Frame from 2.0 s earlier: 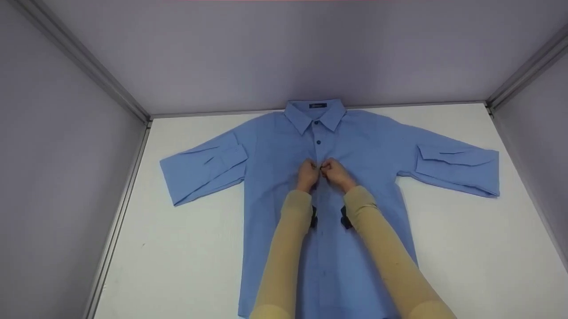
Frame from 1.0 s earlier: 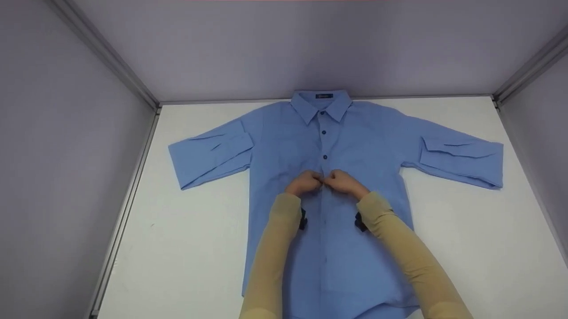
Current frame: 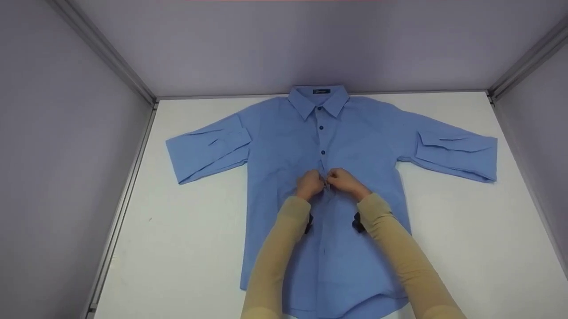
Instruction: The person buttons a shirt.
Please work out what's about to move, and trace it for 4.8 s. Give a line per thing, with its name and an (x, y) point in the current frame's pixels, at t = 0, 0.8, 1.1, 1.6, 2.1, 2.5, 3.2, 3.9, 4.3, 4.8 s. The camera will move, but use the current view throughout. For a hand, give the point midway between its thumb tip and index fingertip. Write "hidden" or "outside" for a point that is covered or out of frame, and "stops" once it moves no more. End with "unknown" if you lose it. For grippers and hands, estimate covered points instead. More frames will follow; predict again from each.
left hand: (317, 183) (315, 182) (315, 182) (322, 178) (317, 180) (317, 181) (320, 182) (324, 204) (325, 214) (321, 211)
right hand: (329, 179) (329, 179) (325, 179) (323, 180) (322, 180) (324, 180) (326, 181) (327, 199) (339, 208) (337, 213)

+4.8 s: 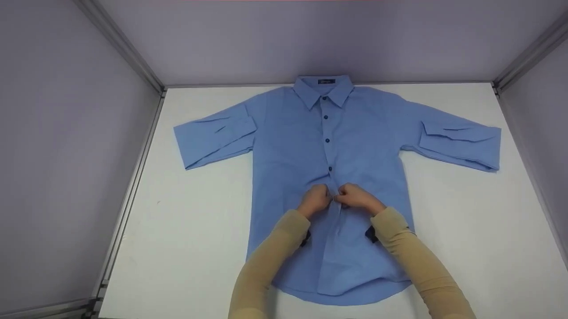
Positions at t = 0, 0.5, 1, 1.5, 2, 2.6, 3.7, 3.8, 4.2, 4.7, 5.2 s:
left hand: (325, 196) (323, 198) (322, 198) (323, 196) (321, 196) (324, 195) (321, 198) (317, 197) (282, 167) unknown
right hand: (341, 199) (337, 197) (334, 195) (330, 196) (329, 197) (331, 197) (336, 194) (342, 186) (368, 162) unknown

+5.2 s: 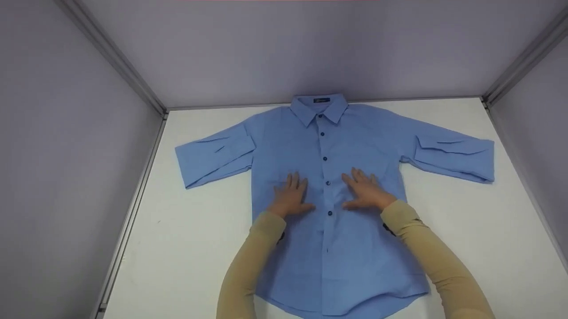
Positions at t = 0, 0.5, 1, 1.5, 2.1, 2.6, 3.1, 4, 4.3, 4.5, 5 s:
right hand: (344, 191) (354, 200) (388, 200) (386, 202) (386, 202) (383, 203) (340, 224) (344, 250) (346, 250) stops

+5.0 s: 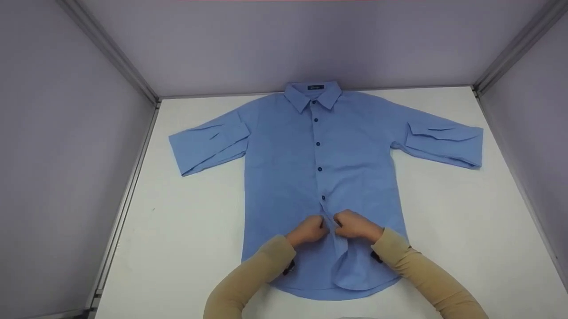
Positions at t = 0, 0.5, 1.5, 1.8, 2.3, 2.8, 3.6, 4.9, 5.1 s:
left hand: (322, 228) (320, 231) (319, 229) (320, 228) (318, 225) (321, 224) (270, 223) (241, 243) (239, 242)
right hand: (339, 228) (333, 228) (328, 230) (328, 229) (326, 230) (327, 231) (375, 208) (409, 225) (412, 221)

